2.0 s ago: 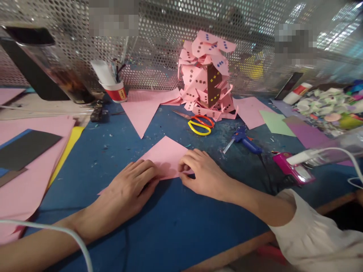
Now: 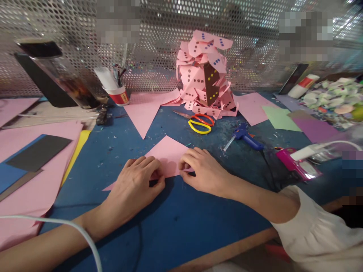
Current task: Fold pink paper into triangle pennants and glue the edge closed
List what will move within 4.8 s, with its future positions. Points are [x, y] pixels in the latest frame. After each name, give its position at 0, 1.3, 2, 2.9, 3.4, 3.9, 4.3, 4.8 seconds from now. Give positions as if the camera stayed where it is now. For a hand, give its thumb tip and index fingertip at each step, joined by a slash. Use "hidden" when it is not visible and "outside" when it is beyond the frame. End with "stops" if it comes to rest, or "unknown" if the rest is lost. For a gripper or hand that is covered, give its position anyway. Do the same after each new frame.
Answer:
left hand: [161, 175]/[159, 177] [144, 179]/[142, 181] [134, 182]/[132, 183] [134, 180]/[130, 183] [133, 181]/[128, 184] [129, 181]/[126, 184] [127, 182]/[123, 186] [123, 183]/[120, 186]

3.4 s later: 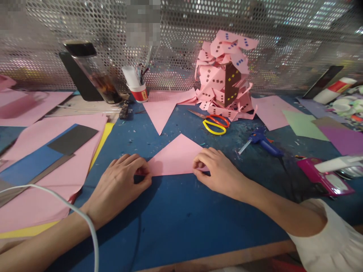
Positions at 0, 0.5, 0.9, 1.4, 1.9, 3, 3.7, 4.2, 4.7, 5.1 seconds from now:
left hand: [150, 173]/[145, 175] [146, 173]/[143, 175] [144, 173]/[140, 176] [140, 174]/[138, 176] [140, 174]/[137, 176] [132, 174]/[129, 177] [127, 174]/[124, 176] [154, 186]/[168, 178] [172, 182]/[182, 175] [172, 182]/[181, 176]
right hand: [198, 169]/[197, 169] [198, 169]/[196, 169] [198, 169]/[196, 169] [198, 169]/[197, 169] [198, 169]/[197, 170] [198, 169]/[196, 169] [198, 169]/[197, 169] [198, 169]/[196, 169] [189, 168]/[194, 168] [196, 169]/[194, 168]

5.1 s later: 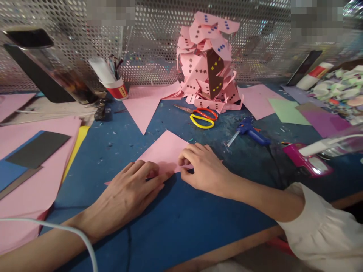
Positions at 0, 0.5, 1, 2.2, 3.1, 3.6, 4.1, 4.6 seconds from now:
left hand: [159, 185]/[169, 177] [158, 185]/[169, 175] [157, 186]/[167, 176] [141, 190]/[151, 183] [141, 177]/[139, 178] [142, 174]/[139, 179] [149, 174]/[138, 178] [139, 175]/[131, 179]
right hand: [185, 168]/[183, 167] [192, 167]/[187, 166] [199, 166]/[191, 166] [213, 162]/[202, 162] stops

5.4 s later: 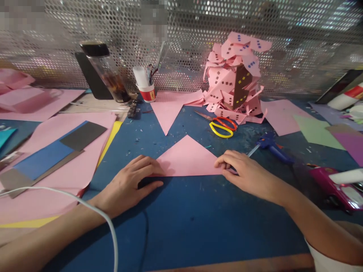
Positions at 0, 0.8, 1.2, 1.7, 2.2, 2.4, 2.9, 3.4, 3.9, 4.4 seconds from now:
left hand: [162, 180]/[165, 176] [161, 176]/[164, 174] [160, 178]/[164, 176] [162, 177]/[162, 176] [163, 174]/[158, 172] [162, 173]/[158, 173] [159, 172]/[155, 172] [158, 171]/[154, 171] stops
right hand: [223, 169]/[217, 169] [207, 174]/[207, 175] [206, 175]/[205, 175] [206, 175]/[209, 180] [205, 173]/[216, 178] [205, 173]/[217, 178] [207, 174]/[218, 178] [211, 173]/[221, 177] [217, 173]/[228, 177] [217, 173]/[229, 176]

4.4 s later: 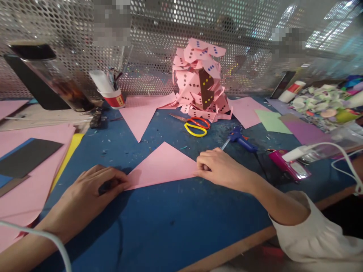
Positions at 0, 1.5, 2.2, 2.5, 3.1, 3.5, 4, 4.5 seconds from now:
left hand: [129, 182]/[125, 181] [159, 180]/[152, 184] [157, 180]/[154, 182] [155, 182]/[153, 185] [155, 181]/[153, 184] [154, 180]/[155, 181] [152, 183]/[167, 182] [150, 187]/[169, 182]

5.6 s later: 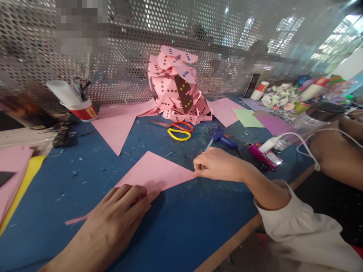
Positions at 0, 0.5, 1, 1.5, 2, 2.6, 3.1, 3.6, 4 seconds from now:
right hand: [194, 175]/[204, 176] [198, 174]/[206, 177] [189, 168]/[189, 169] [169, 193]/[166, 192] [169, 193]/[172, 191] [174, 186]/[171, 184] [185, 181]/[185, 181] [192, 177]/[192, 178] [198, 174]/[198, 177]

